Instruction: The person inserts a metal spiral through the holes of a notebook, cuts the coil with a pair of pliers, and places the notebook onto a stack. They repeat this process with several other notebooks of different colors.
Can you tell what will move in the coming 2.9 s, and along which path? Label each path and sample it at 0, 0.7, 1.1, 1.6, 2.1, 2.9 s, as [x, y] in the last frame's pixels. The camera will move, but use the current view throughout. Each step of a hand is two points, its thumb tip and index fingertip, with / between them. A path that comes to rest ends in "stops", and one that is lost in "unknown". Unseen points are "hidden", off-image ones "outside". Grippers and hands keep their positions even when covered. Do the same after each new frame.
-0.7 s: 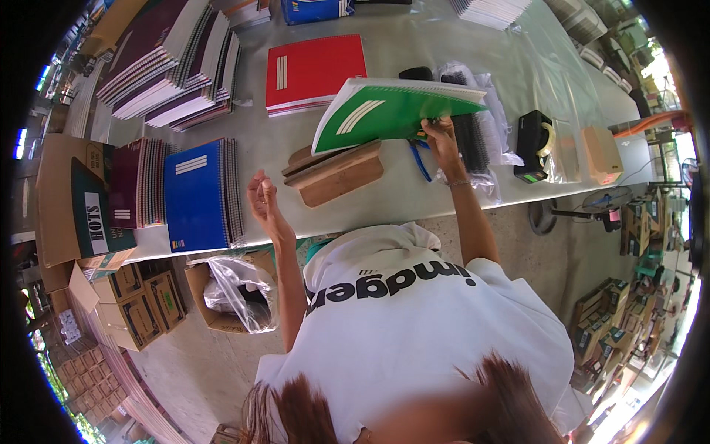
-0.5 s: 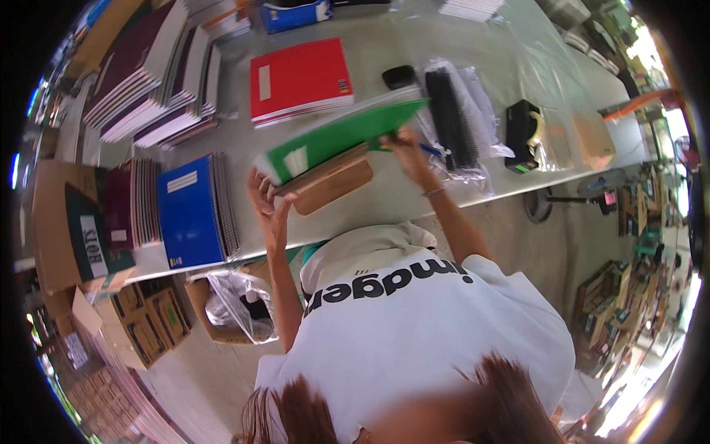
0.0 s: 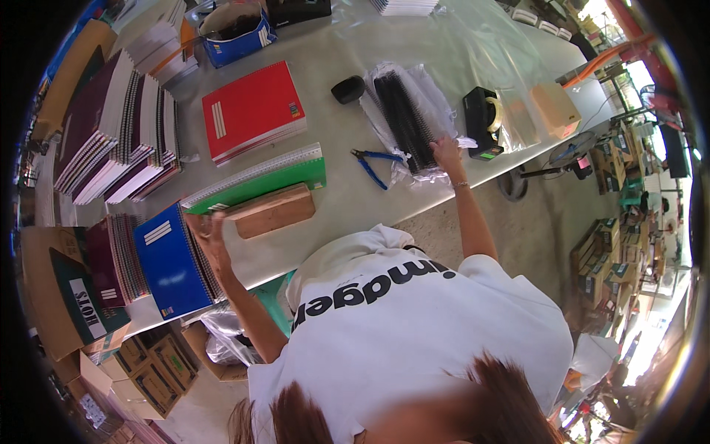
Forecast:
green notebook: [257, 183] [255, 193] [254, 193] [253, 193] [250, 192] [247, 196]
black metal spiral coil: hidden [442, 75] [413, 83] [347, 150] [338, 151] [336, 167]
left hand: [219, 210]/[190, 197] [333, 173]/[298, 155] [322, 159]/[303, 157] [324, 167]/[308, 165] [323, 161]/[305, 155] [328, 178]/[323, 167]
right hand: [431, 142]/[440, 139] [471, 92]/[472, 84] [414, 81]/[410, 71] [336, 159]/[331, 152] [337, 155]/[335, 150] [336, 107]/[335, 83]

